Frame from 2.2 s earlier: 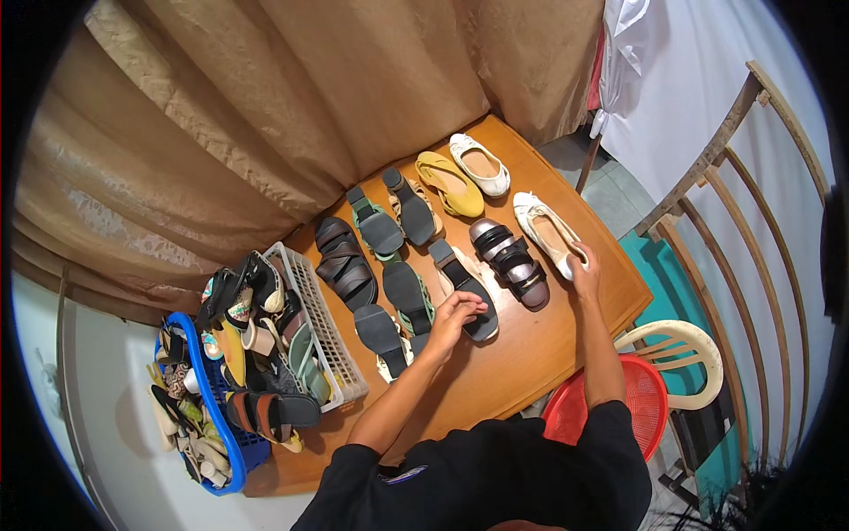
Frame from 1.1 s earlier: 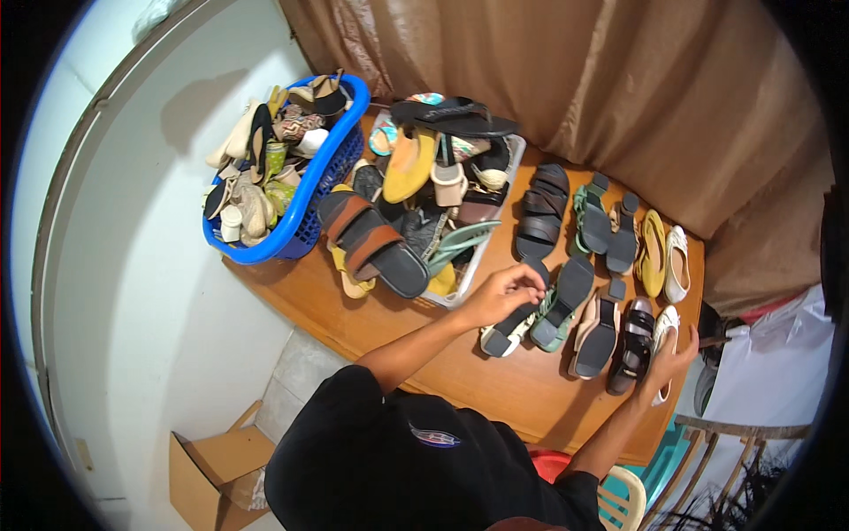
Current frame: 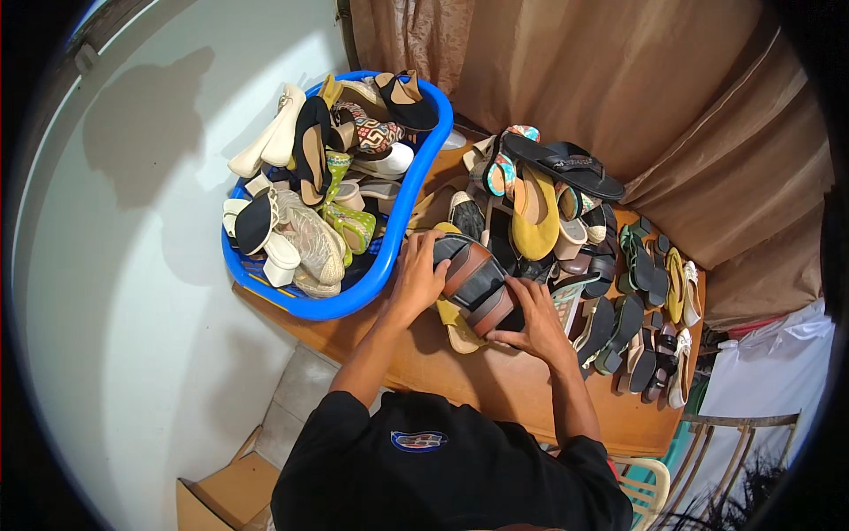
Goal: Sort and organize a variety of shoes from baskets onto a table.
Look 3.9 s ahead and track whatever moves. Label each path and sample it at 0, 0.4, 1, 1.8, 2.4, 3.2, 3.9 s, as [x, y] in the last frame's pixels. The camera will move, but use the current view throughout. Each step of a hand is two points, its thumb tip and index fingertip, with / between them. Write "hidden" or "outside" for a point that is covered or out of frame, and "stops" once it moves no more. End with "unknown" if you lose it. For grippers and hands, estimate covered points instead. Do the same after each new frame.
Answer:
black slide sandal with brown straps: [478, 283] [488, 277] [484, 269] [475, 263] [453, 236] [473, 249] [489, 256]
black flip-flop: [565, 165] [565, 165] [565, 165] [575, 167] [604, 284] [516, 308] [511, 317]
left hand: [445, 263]/[440, 235] [453, 254]/[448, 225] [487, 271]/[502, 235] [462, 241]/[491, 219] [429, 231]/[453, 173] [462, 248]/[480, 198] [470, 255]/[502, 211]
right hand: [496, 333]/[512, 282] [496, 323]/[525, 278] [498, 334]/[517, 273] [622, 190]/[620, 188] [652, 318]/[648, 306] [532, 353]/[556, 304] [505, 367]/[548, 310]

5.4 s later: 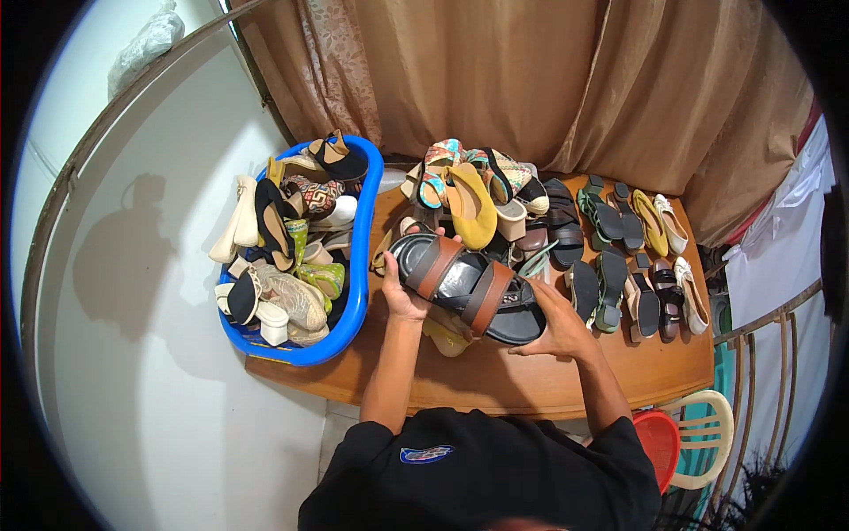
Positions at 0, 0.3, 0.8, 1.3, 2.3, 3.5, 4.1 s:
black slide sandal with brown straps: [462, 283] [470, 284] [484, 295] [554, 322] [662, 302] [672, 214] [666, 217]
black flip-flop: [507, 309] [510, 318] [495, 326] [552, 346] [664, 339] hidden hidden
left hand: [385, 251]/[419, 227] [396, 246]/[449, 229] [438, 262]/[454, 223] [525, 278]/[531, 258] [659, 253]/[659, 257] [657, 255]/[656, 255] [515, 236]/[519, 227]
right hand: [516, 351]/[525, 279] [508, 348]/[530, 284] [511, 373]/[533, 313] [563, 397]/[580, 344] [673, 336]/[665, 322] [674, 238]/[684, 225] [576, 231]/[574, 223]

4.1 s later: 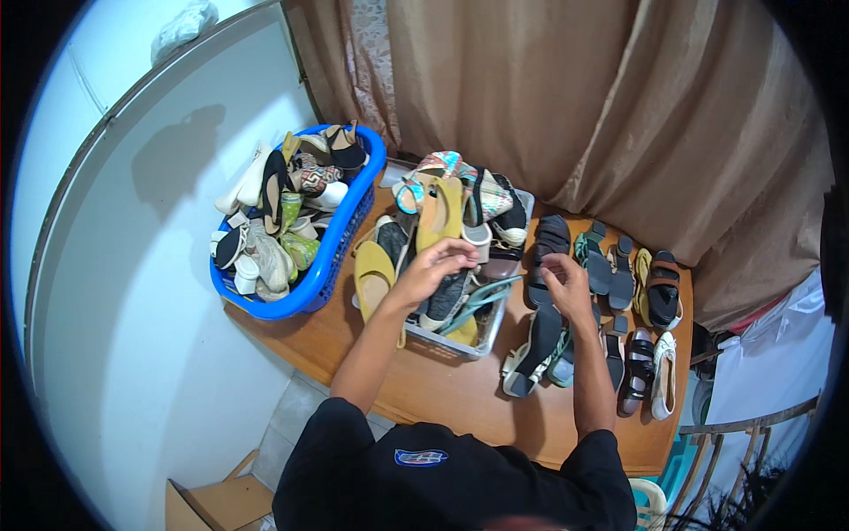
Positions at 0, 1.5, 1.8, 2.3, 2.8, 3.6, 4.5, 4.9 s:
yellow slingback flat: [440, 212] [474, 239] [428, 288] [411, 312] [410, 318] [409, 312] [437, 339] [425, 356]
yellow slingback flat: [375, 285] [358, 292] [291, 287] [291, 287] [291, 287] [291, 287] [356, 293] [340, 289]
left hand: [463, 258]/[474, 250] [384, 263]/[371, 249] [389, 247]/[407, 230] [424, 287]/[422, 276] [419, 287]/[420, 278] [423, 285]/[422, 276] [387, 262]/[383, 258] [364, 258]/[377, 245]
right hand: [545, 272]/[546, 262] [499, 292]/[508, 269] [468, 331]/[469, 305] [420, 334]/[453, 289] [426, 320]/[433, 301] [426, 320]/[437, 317] [447, 333]/[447, 330] [432, 353]/[434, 342]

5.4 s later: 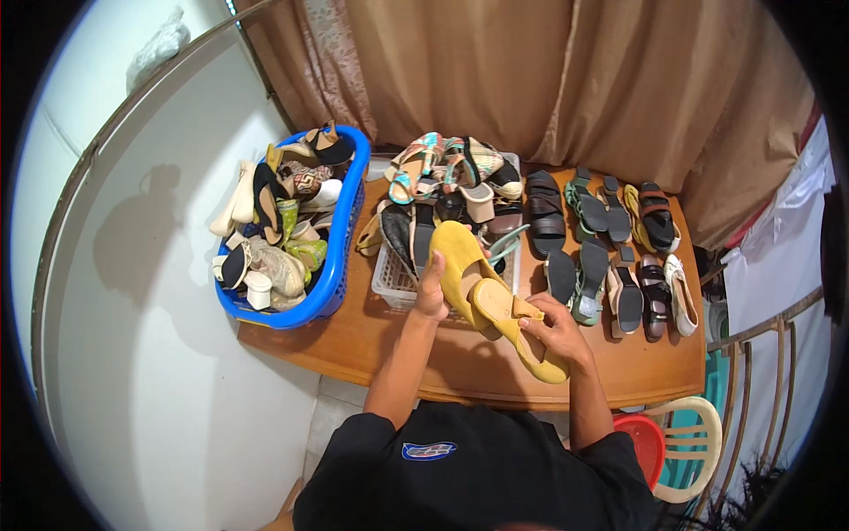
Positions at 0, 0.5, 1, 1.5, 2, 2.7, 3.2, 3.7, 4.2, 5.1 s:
yellow slingback flat: [519, 329] [552, 345] [544, 331] [526, 313] [528, 305] [544, 321] [546, 365] [544, 381] [606, 311] [622, 210]
yellow slingback flat: [464, 269] [581, 324] [567, 325] [555, 311] [549, 311] [558, 329] [566, 355] [560, 366] [645, 273] [646, 193]
left hand: [435, 250]/[467, 229] [520, 297]/[538, 267] [524, 303]/[516, 266] [466, 267]/[494, 247] [464, 273]/[508, 257] [519, 277]/[528, 266] [546, 305]/[550, 316] [548, 320]/[547, 330] [607, 242]/[612, 242] [621, 250]/[615, 236]
right hand: [522, 323]/[522, 312] [556, 330]/[556, 318] [549, 318]/[558, 302] [552, 373]/[572, 319] [555, 354]/[557, 327] [579, 347]/[564, 327] [583, 369]/[565, 363] [572, 392]/[564, 398] [618, 336]/[618, 326] [634, 237]/[643, 231]

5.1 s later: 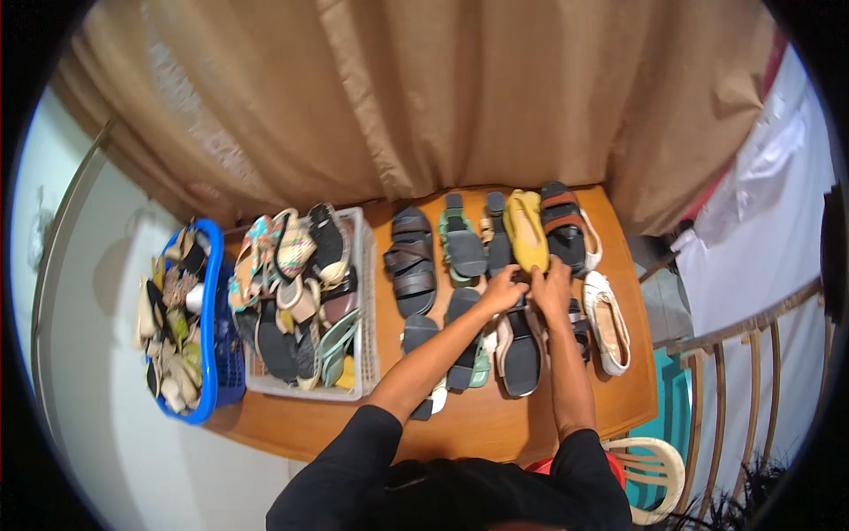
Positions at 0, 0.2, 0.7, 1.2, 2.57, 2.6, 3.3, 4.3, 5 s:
yellow slingback flat: [527, 231] [544, 235] stops
turquoise floral sandal: [251, 263] [251, 263] [251, 263] [276, 249] [266, 270] [269, 273] [365, 301] [479, 235] [471, 236]
turquoise floral sandal: [291, 244] [291, 244] [291, 244] [293, 242] [281, 274] [286, 278] [407, 310] [514, 237] [507, 239]
left hand: [524, 285]/[518, 267] [532, 292]/[531, 279] [332, 283]/[338, 272] [270, 269]/[262, 262] [262, 303]/[270, 281] [267, 308]/[275, 286] [358, 336]/[362, 313] [484, 250]/[487, 256] [477, 259]/[463, 254]
right hand: [538, 269]/[552, 256] [551, 267]/[567, 249] [388, 269]/[389, 257] [307, 258]/[319, 219] [300, 317]/[320, 275] [298, 320]/[318, 278] [408, 355]/[436, 319] [519, 256]/[520, 248] [511, 269]/[533, 249]

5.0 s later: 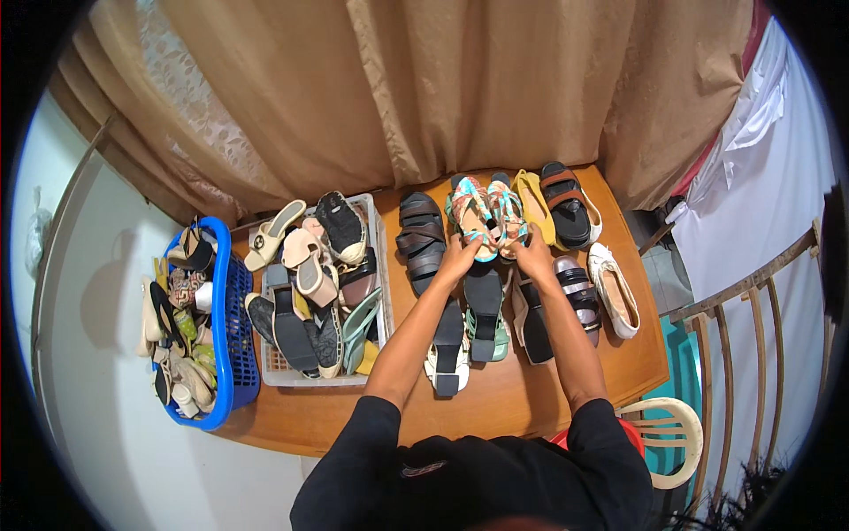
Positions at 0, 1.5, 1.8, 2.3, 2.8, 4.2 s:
beige block-heel mule: hidden [317, 244] [339, 230] [335, 289] [341, 301] [361, 332]
beige block-heel mule: [292, 332] [291, 321] [291, 320] [299, 318] [296, 313] [262, 362]
left hand: [480, 236]/[464, 234] [299, 296]/[285, 282] [301, 298]/[283, 281] [304, 292]/[281, 271] [309, 293]/[295, 270] [270, 329]/[293, 305]
right hand: [514, 242]/[532, 223] [335, 273]/[342, 257] [365, 271]/[369, 256] [364, 311]/[372, 292] [341, 327]/[359, 298] [360, 347]/[350, 326]

